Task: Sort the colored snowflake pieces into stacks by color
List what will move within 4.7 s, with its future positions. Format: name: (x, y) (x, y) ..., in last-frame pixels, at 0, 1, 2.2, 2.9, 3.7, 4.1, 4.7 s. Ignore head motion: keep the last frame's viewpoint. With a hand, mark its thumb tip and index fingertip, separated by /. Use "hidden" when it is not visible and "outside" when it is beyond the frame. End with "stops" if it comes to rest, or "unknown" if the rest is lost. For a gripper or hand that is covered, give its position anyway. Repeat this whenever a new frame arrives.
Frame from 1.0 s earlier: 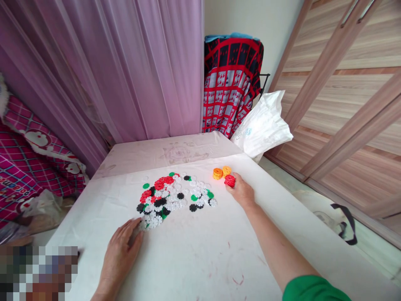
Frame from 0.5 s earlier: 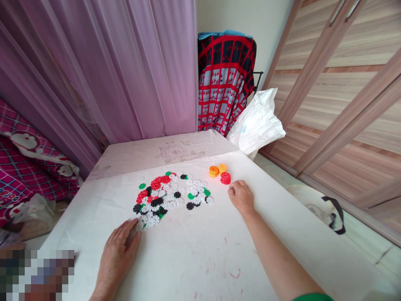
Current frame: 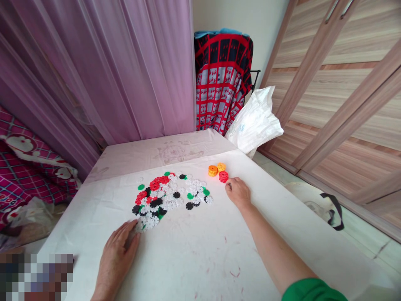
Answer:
left hand: (139, 235)/(136, 223) (138, 235)/(136, 222) (139, 235)/(137, 222) (138, 235)/(136, 222) (139, 232)/(140, 221) (155, 223)/(151, 207) (143, 220)/(145, 214)
right hand: (229, 185)/(227, 185) (223, 173)/(221, 173) (222, 177)/(225, 175) (221, 178)/(228, 172) (201, 196)/(202, 186) (177, 201)/(175, 192) (170, 198)/(165, 193)

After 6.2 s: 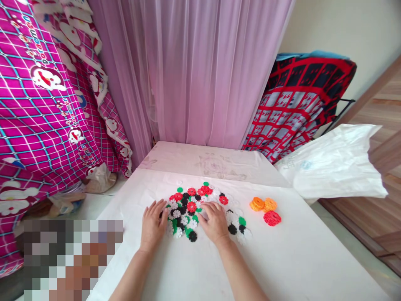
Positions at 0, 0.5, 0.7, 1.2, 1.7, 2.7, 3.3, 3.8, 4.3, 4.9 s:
small stack of red snowflake pieces: (191, 207) (192, 208) (199, 208) (209, 211) hidden hidden hidden (208, 211) stops
black snowflake piece: hidden hidden hidden (198, 197) (198, 197) (198, 197) (200, 198) (215, 197) (208, 198) (208, 198)
left hand: (167, 211)/(168, 205) (175, 208)/(175, 201) stops
right hand: (200, 213)/(199, 209) (193, 211)/(192, 202) (199, 214)/(200, 202) (209, 214)/(211, 203) (205, 210)/(200, 208) (203, 203)/(203, 199) (201, 202)/(201, 192) (217, 202)/(217, 190) (222, 206)/(217, 198) (219, 205)/(218, 205)

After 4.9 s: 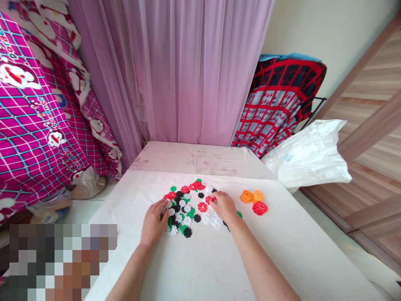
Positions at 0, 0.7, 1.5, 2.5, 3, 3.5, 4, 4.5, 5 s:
red snowflake piece: (210, 200) (207, 200) (216, 195) (205, 202) (201, 206) hidden hidden hidden hidden
red snowflake piece: hidden hidden hidden hidden hidden (181, 193) (181, 193) (182, 194) (196, 192)
left hand: (168, 209)/(169, 202) (167, 209)/(169, 202) (167, 209)/(169, 203) (159, 207)/(164, 202) (163, 205)/(164, 200) (162, 198)/(165, 196) (159, 201)/(161, 198) stops
right hand: (212, 200)/(211, 201) (207, 204)/(206, 199) (216, 197)/(215, 196) (205, 205)/(204, 193) (201, 209)/(200, 199) (201, 201)/(197, 200) (184, 196)/(177, 193) (180, 200)/(179, 193) (194, 196)/(193, 186)

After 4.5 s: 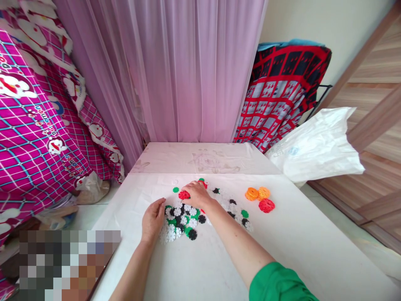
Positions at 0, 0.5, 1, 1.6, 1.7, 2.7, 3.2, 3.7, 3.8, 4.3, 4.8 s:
red snowflake piece: (185, 195) (199, 192) (206, 205) hidden hidden hidden hidden hidden hidden hidden hidden
red snowflake piece: hidden hidden (201, 184) (202, 184) (201, 183) (208, 204) hidden hidden hidden hidden hidden
right hand: (183, 201)/(182, 194) (197, 197)/(195, 186) (205, 207)/(202, 196) (202, 187)/(201, 184) (201, 186)/(200, 183) (210, 209)/(212, 196) (207, 211)/(209, 197) (204, 211)/(208, 199) (204, 211)/(208, 199) (204, 189)/(201, 187) (202, 188)/(205, 185)

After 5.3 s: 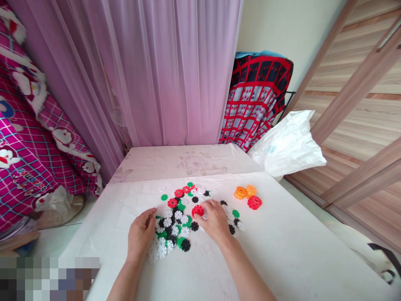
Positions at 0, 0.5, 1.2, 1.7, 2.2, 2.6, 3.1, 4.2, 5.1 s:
red snowflake piece: (192, 187) (192, 187) (192, 187) (194, 189) (197, 194) (198, 211) hidden hidden hidden
red snowflake piece: (186, 190) (186, 190) (186, 190) (186, 190) (186, 190) (186, 190) (186, 190) (189, 188) (198, 210)
right hand: (198, 212)/(200, 208) (197, 213)/(199, 209) (203, 195)/(200, 196) (196, 192)/(192, 185) (198, 199)/(198, 183) (199, 216)/(195, 196) (196, 198)/(191, 193) (189, 194)/(188, 182) (198, 213)/(194, 198)

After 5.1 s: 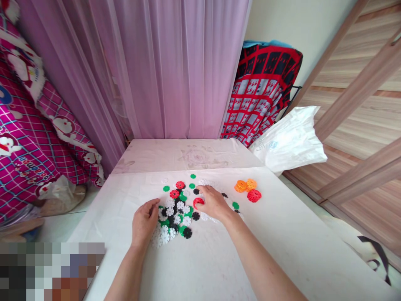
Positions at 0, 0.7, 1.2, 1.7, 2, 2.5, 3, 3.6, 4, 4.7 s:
small stack of red snowflake pieces: (199, 203) (199, 203) (199, 203) (199, 203) (199, 203) (199, 203) (199, 203) (199, 203) (198, 203) (212, 199)
red snowflake piece: (180, 185) (180, 185) (181, 184) (200, 200) (199, 201) hidden hidden hidden hidden hidden
red snowflake piece: (174, 194) (174, 194) (174, 194) (174, 194) (174, 194) (173, 195) (199, 194) hidden hidden hidden
right hand: (199, 204)/(195, 190) (180, 188)/(178, 181) (182, 188)/(181, 178) (201, 205)/(198, 188) (199, 203)/(195, 188) (173, 199)/(168, 193) (201, 199)/(196, 193) (199, 209)/(199, 194) (195, 207)/(200, 190) (211, 204)/(216, 189)

